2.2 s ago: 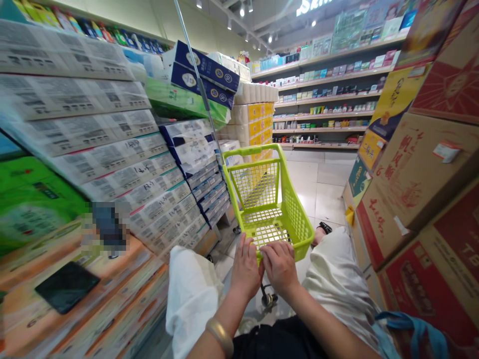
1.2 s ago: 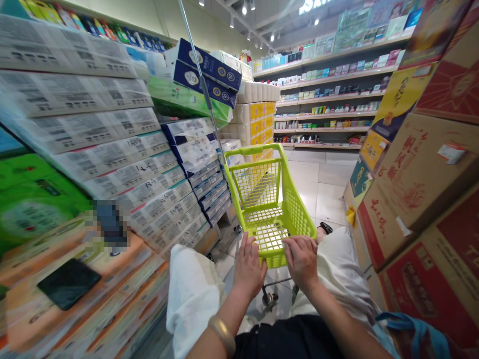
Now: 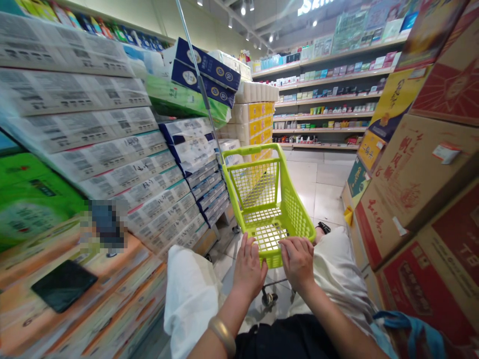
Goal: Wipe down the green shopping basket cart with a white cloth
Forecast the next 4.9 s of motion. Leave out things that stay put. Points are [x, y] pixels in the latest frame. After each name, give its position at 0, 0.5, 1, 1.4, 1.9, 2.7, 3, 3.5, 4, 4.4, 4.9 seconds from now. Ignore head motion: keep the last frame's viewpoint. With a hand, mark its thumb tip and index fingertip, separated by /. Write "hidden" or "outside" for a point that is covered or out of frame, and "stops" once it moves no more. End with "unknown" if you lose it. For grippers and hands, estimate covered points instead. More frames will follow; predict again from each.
right hand: [282, 246]/[277, 244] [289, 243]/[285, 240] [285, 246]/[280, 243] [272, 252]/[267, 250] [272, 252]/[267, 250] [286, 247]/[281, 245] [278, 249]/[274, 248] [284, 247]/[279, 246] [288, 246]/[284, 244] [279, 251]/[274, 249] [268, 254]/[264, 252]

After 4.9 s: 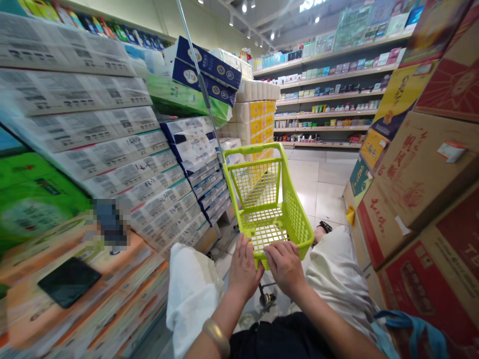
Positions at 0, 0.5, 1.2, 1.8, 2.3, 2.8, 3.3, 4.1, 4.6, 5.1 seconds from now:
green shopping basket cart: [266, 202] [266, 202] [265, 203] [261, 206] [253, 209] stops
small white cloth: hidden hidden hidden [280, 253] [255, 262] [259, 253] [270, 230] [273, 232] [273, 235] [273, 229]
left hand: [257, 260]/[256, 248] [260, 259]/[259, 247] [257, 260]/[257, 247] [241, 264]/[244, 249] [216, 258]/[208, 237] [248, 270]/[255, 249] [257, 272]/[263, 258] [260, 278]/[265, 261] [260, 279]/[265, 260] [268, 279]/[273, 267]
right hand: [269, 252]/[264, 251] [267, 252]/[262, 251] [278, 248]/[274, 247] [282, 253]/[278, 254] [259, 266]/[251, 262] [261, 254]/[255, 252] [271, 233]/[265, 232] [275, 234]/[270, 227] [273, 237]/[268, 231] [276, 232]/[272, 226]

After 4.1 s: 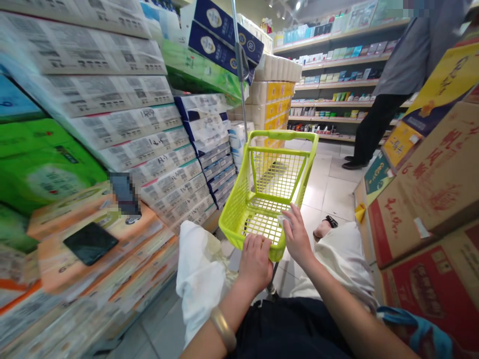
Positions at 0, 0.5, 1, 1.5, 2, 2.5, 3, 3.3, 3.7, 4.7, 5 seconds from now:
small white cloth: [282, 219] [282, 222] [283, 217] [280, 220] [280, 227] [275, 240] [273, 244] [277, 224] [276, 226] [272, 245] [277, 227]
left hand: [266, 261]/[272, 246] [265, 262]/[272, 245] [273, 263]/[279, 252] [271, 264]/[276, 253] [270, 263]/[275, 253] [268, 262]/[273, 254] stops
right hand: [284, 222]/[280, 214] [282, 224]/[277, 218] [286, 220]/[281, 214] [283, 223]/[279, 215] [281, 228]/[275, 221] [277, 241]/[271, 236] [276, 244]/[269, 241] [281, 225]/[273, 223] [281, 227]/[273, 226] [277, 244]/[269, 240] [281, 227]/[274, 225]

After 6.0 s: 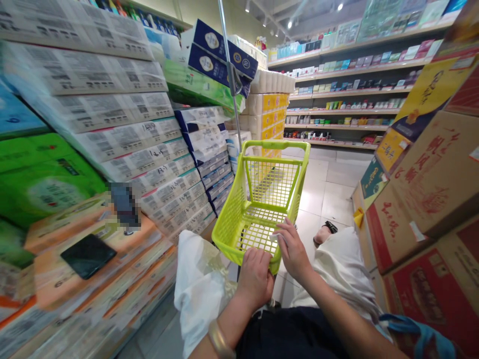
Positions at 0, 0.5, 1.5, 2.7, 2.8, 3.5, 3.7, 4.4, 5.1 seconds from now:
small white cloth: [275, 236] [273, 239] [275, 232] [271, 238] [277, 228] [271, 233] [270, 235] [276, 227] [265, 234]
left hand: [268, 274]/[273, 266] [270, 272]/[269, 268] [275, 264]/[274, 236] [268, 269]/[270, 242] [268, 269]/[270, 241] [268, 269]/[269, 241] [267, 269]/[268, 242] [268, 269]/[268, 241] [261, 262]/[263, 238]
right hand: [279, 238]/[271, 235] [277, 239]/[270, 237] [278, 233]/[271, 231] [276, 237]/[270, 234] [281, 228]/[275, 227] [276, 231]/[270, 231] [275, 233]/[269, 232] [279, 227]/[273, 227] [270, 232]/[264, 231]

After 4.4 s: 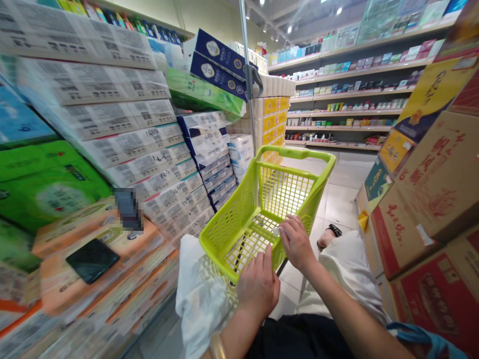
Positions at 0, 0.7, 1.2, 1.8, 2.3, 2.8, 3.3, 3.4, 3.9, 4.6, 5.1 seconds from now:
green shopping basket cart: [265, 214] [263, 211] [260, 204] [258, 203] [256, 207] stops
small white cloth: [278, 231] [267, 238] [283, 216] [254, 237] [254, 235] [254, 236] [266, 222] hidden hidden hidden hidden
left hand: [270, 274]/[270, 245] [263, 267]/[265, 242] [258, 261]/[259, 237] [253, 257]/[254, 241] stops
right hand: [280, 231]/[275, 231] [272, 236]/[266, 235] [284, 213]/[283, 217] [256, 238]/[252, 236] [256, 238]/[251, 234] [257, 237]/[251, 234] [267, 224]/[262, 223] [260, 231]/[255, 230] [262, 229]/[258, 229] [265, 224]/[262, 225] [263, 227]/[259, 228]

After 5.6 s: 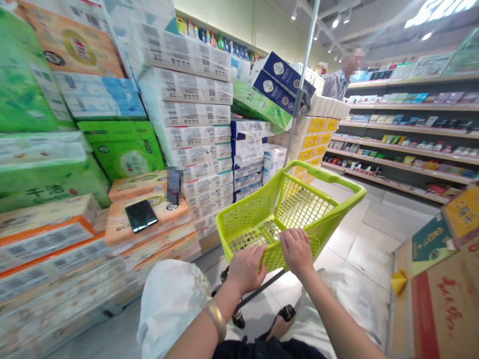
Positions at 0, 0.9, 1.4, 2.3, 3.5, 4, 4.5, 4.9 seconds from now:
left hand: [262, 265]/[267, 247] [249, 243]/[257, 229] [269, 255]/[276, 231] [271, 259]/[276, 232] [269, 258]/[275, 232] [271, 260]/[277, 233] stops
right hand: [282, 237]/[279, 238] [292, 225]/[289, 227] [299, 226]/[297, 225] [285, 230]/[282, 230] [284, 231]/[281, 230] [280, 232]/[277, 231] [310, 226]/[307, 224] [306, 228]/[302, 227]

